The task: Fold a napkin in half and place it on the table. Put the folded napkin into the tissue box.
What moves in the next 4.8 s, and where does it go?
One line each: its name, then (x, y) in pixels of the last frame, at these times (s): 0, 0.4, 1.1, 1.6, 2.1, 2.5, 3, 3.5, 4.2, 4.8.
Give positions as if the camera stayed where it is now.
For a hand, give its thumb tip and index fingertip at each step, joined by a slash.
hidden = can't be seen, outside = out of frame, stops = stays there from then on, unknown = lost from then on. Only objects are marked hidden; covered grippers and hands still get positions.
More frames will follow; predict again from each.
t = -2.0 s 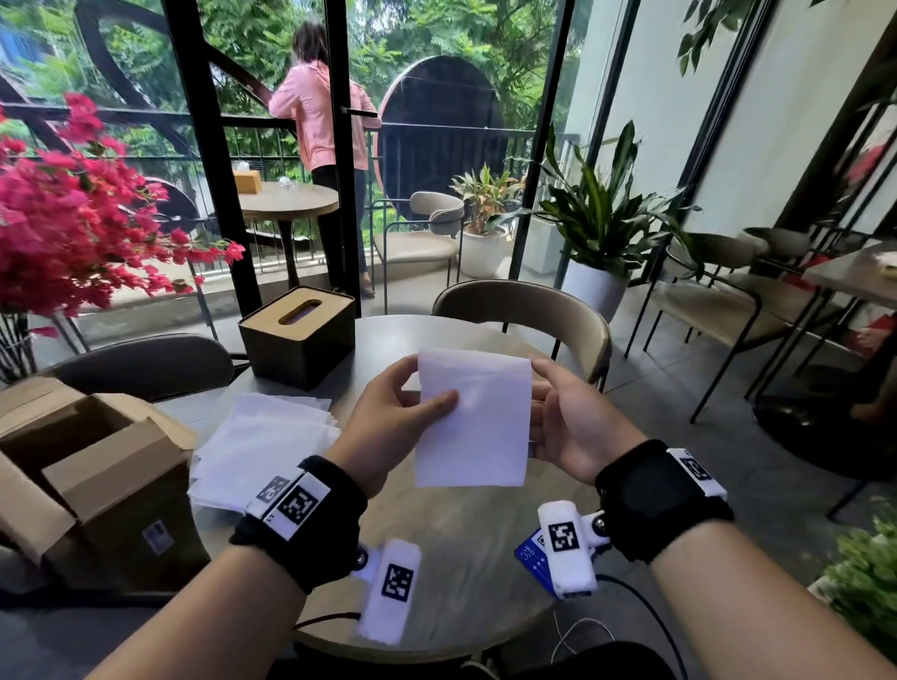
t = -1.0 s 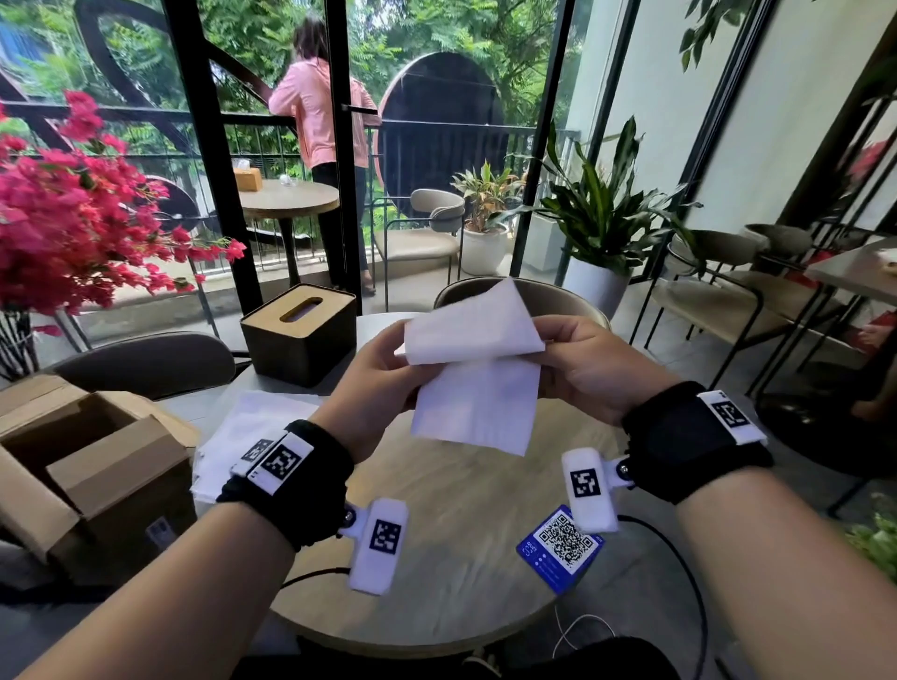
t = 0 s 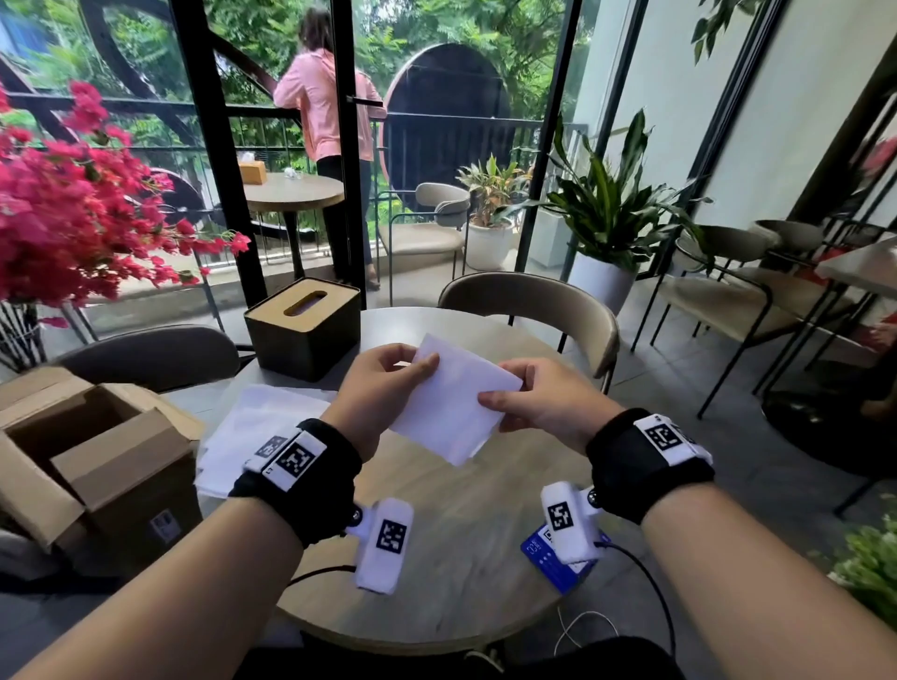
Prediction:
white napkin: (454, 400) (369, 411) (286, 463) hidden hidden hidden hidden hidden hidden hidden
stack of white napkins: (252, 430) (252, 430) (252, 430) (117, 454) (122, 436) (139, 445) (107, 439) (132, 382) (182, 393) (221, 408)
left hand: (435, 355)/(431, 370) (346, 365)/(338, 393) (279, 421)/(234, 397) (277, 415)/(234, 384) (283, 420)/(250, 418) (290, 435)/(268, 426) (276, 429)/(274, 413) (297, 404)/(301, 360) (330, 409)/(261, 332) (335, 422)/(314, 365)
right hand: (478, 398)/(475, 386) (414, 383)/(415, 395) (309, 446)/(338, 457) (309, 425)/(323, 432) (302, 398)/(323, 409) (303, 417)/(334, 418) (300, 425)/(325, 422) (335, 389)/(354, 346) (358, 407)/(392, 327) (370, 415)/(421, 341)

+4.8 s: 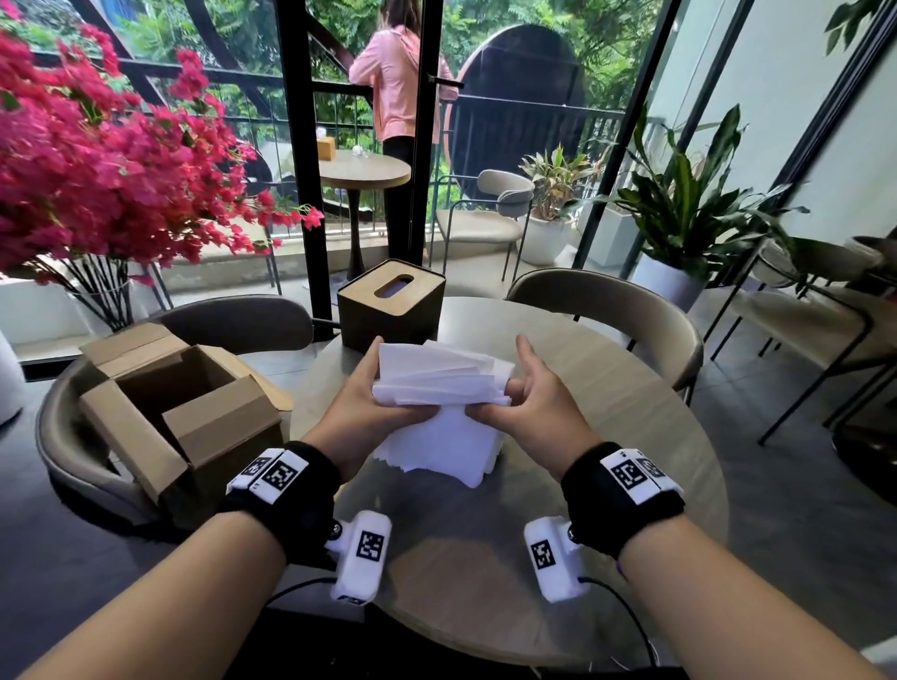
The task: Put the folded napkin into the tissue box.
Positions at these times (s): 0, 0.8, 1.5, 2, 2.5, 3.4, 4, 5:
stack of white napkins: (442, 411) (462, 420) (458, 402) (470, 398) (476, 408) (503, 423) (475, 394) (473, 420)
left hand: (438, 414)/(416, 353) (450, 412)/(394, 328) (449, 383)/(426, 335) (461, 417)/(460, 386) (468, 435)/(463, 378) (497, 430)/(473, 323) (466, 399)/(459, 378) (476, 417)/(467, 380)
right hand: (471, 411)/(521, 339) (489, 404)/(513, 312) (468, 408)/(464, 395) (482, 414)/(483, 382) (489, 433)/(489, 392) (484, 401)/(479, 376) (493, 407)/(485, 369) (484, 422)/(490, 402)

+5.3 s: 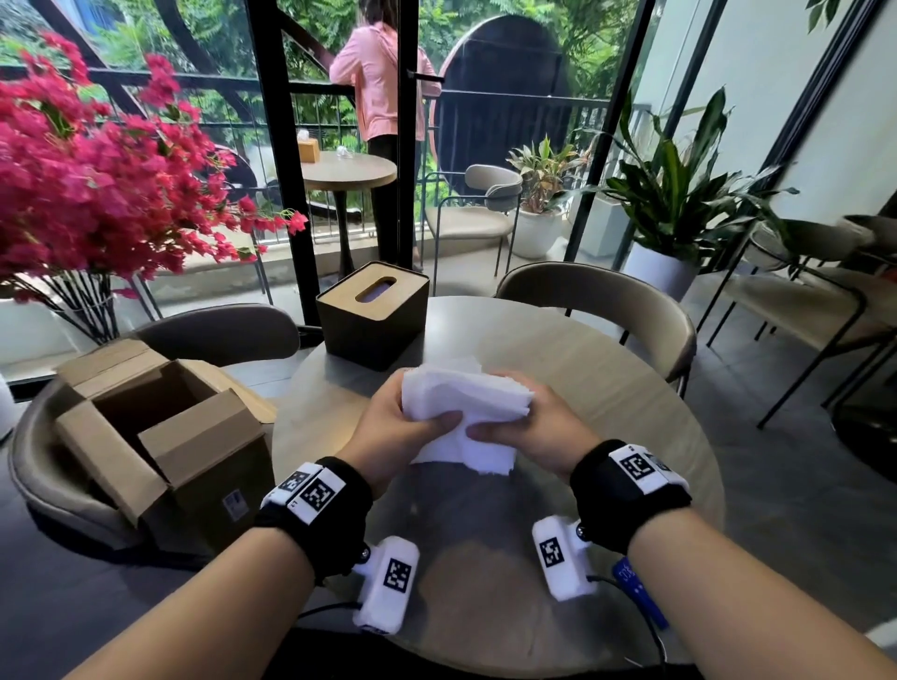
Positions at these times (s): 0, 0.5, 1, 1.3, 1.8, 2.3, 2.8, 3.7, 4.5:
stack of white napkins: (464, 415) (459, 417) (471, 420) (490, 415) (538, 398) (492, 414) (481, 420) (481, 425) (481, 414)
left hand: (461, 418)/(440, 377) (455, 413)/(418, 378) (430, 387)/(429, 385) (415, 382)/(411, 391) (376, 350)/(399, 348) (453, 365)/(454, 379) (492, 394)/(425, 360) (479, 420)/(470, 381) (470, 410)/(465, 390)
right hand: (474, 428)/(480, 389) (480, 423)/(481, 403) (493, 401)/(500, 413) (514, 393)/(520, 405) (555, 371)/(549, 367) (508, 383)/(492, 386) (496, 385)/(476, 388) (493, 431)/(485, 400) (495, 409)/(491, 393)

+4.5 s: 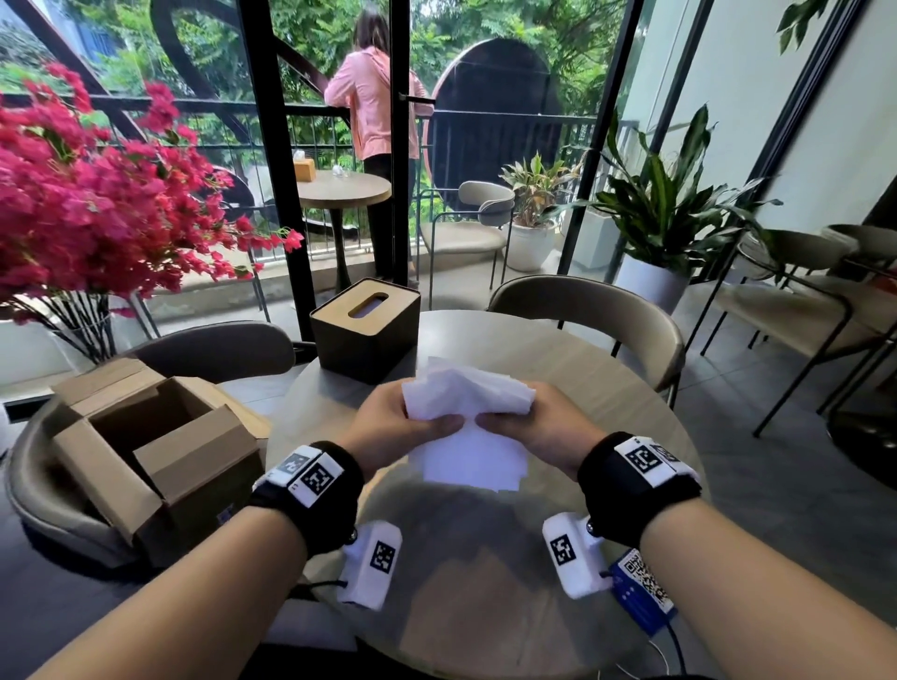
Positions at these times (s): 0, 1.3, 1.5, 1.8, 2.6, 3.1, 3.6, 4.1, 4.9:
stack of white napkins: (469, 425) (500, 412) (529, 423) (551, 440) (598, 336) (577, 350) (561, 375) (545, 344) (470, 311)
black tissue box: (366, 341) (428, 373) (448, 386) (462, 387) (459, 378) stops
slotted wooden lid: (366, 306) (438, 331) (458, 344) (462, 344) (442, 386) (508, 478) (507, 485) (502, 499) (502, 499)
left hand: (459, 421)/(454, 402) (438, 347)/(408, 364) (457, 363)/(425, 378) (467, 363)/(427, 377) (422, 422)/(399, 422) (511, 511)/(481, 491) (514, 528)/(478, 499) (476, 445)/(457, 459) (446, 306)/(400, 272)
right hand: (482, 420)/(479, 404) (510, 404)/(504, 398) (537, 413)/(529, 410) (560, 430)/(551, 424) (603, 330)/(595, 330) (584, 345)/(576, 343) (566, 370)/(557, 370) (552, 338)/(548, 339) (478, 313)/(470, 318)

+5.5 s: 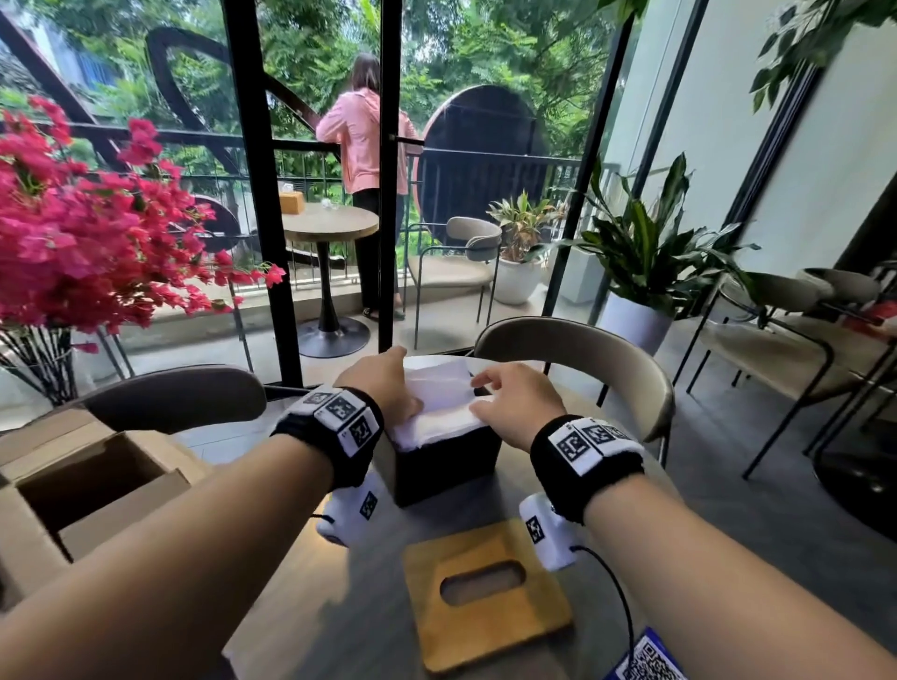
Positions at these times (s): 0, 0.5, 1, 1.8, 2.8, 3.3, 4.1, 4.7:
slotted wooden lid: (485, 587) (485, 587) (485, 587) (485, 587) (482, 590) (440, 387) (432, 403) (440, 406)
left hand: (417, 401)/(403, 360) (390, 383)/(390, 397) (410, 386)/(413, 390) (423, 421)/(448, 400) (483, 647)/(481, 517) (445, 436)/(424, 323) (431, 437)/(414, 365) (440, 440)/(420, 382)
right hand: (475, 404)/(469, 388) (464, 409)/(448, 396) (462, 407)/(453, 409) (454, 442)/(449, 429) (512, 672)/(518, 613) (457, 433)/(462, 396) (446, 434)/(440, 403) (447, 417)/(456, 373)

